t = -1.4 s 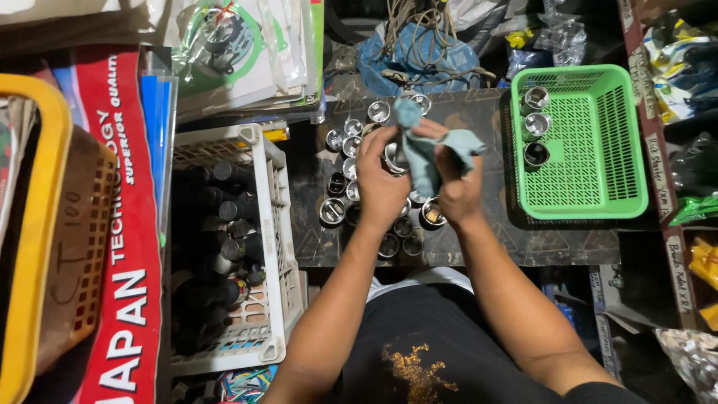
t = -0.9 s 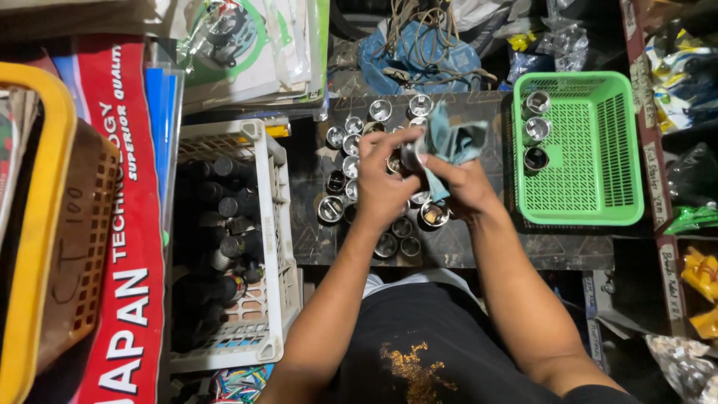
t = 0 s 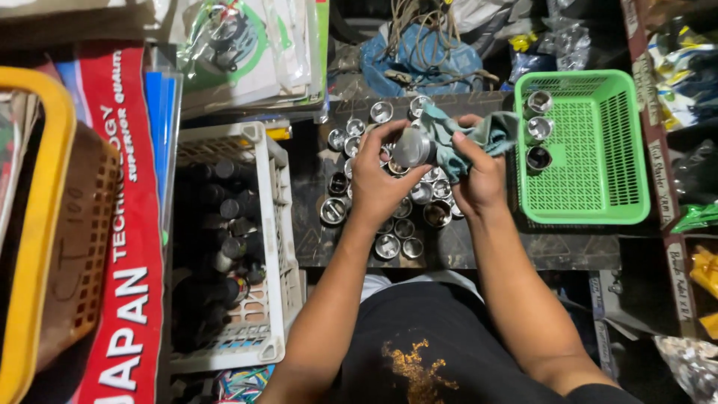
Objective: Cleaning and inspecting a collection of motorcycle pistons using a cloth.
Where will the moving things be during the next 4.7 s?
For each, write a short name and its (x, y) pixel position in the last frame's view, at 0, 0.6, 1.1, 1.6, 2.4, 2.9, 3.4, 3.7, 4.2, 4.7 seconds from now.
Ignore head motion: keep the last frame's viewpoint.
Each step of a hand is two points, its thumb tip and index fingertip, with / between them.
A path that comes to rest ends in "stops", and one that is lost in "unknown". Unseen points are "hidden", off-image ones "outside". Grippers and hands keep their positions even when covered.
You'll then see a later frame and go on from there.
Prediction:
silver metal piston: (412, 147) (420, 160) (426, 170) (431, 168) (431, 176) (437, 184) (424, 197) (422, 194) (426, 190) (441, 203)
light teal cloth: (468, 137) (456, 143) (477, 156) (484, 156) (484, 185) (499, 168) (495, 183) (470, 170) (454, 199) (493, 175)
left hand: (431, 169)/(403, 120) (437, 168)/(410, 115) (438, 198)/(433, 149) (431, 175)/(424, 152) (436, 167)/(442, 167) (445, 180)/(446, 175) (405, 178)/(429, 181) (413, 186)/(418, 180) (410, 175)/(425, 181) (436, 188)/(435, 184)
right hand: (456, 133)/(464, 118) (427, 157)/(439, 126) (458, 148)/(445, 158) (424, 166)/(437, 147) (425, 184)/(438, 162) (442, 183)/(454, 160) (544, 165)/(472, 175) (450, 202)/(478, 148) (466, 172)/(453, 184) (508, 152)/(507, 142)

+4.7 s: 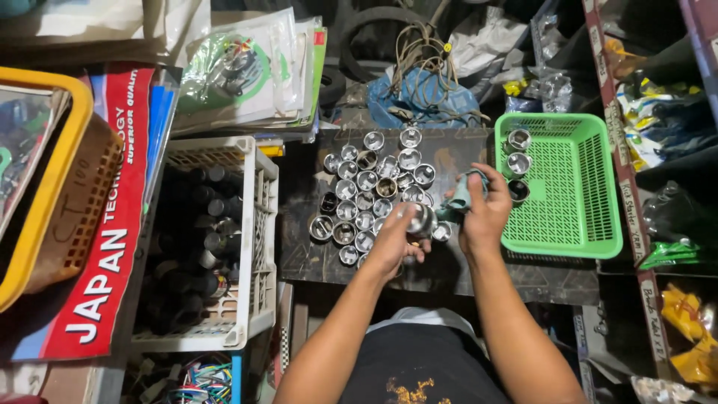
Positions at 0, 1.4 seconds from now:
silver metal piston: (418, 220) (441, 240)
light teal cloth: (462, 195) (486, 257)
left hand: (413, 205)/(415, 203) (458, 264)/(423, 193)
right hand: (475, 174)/(476, 166) (493, 241)/(479, 229)

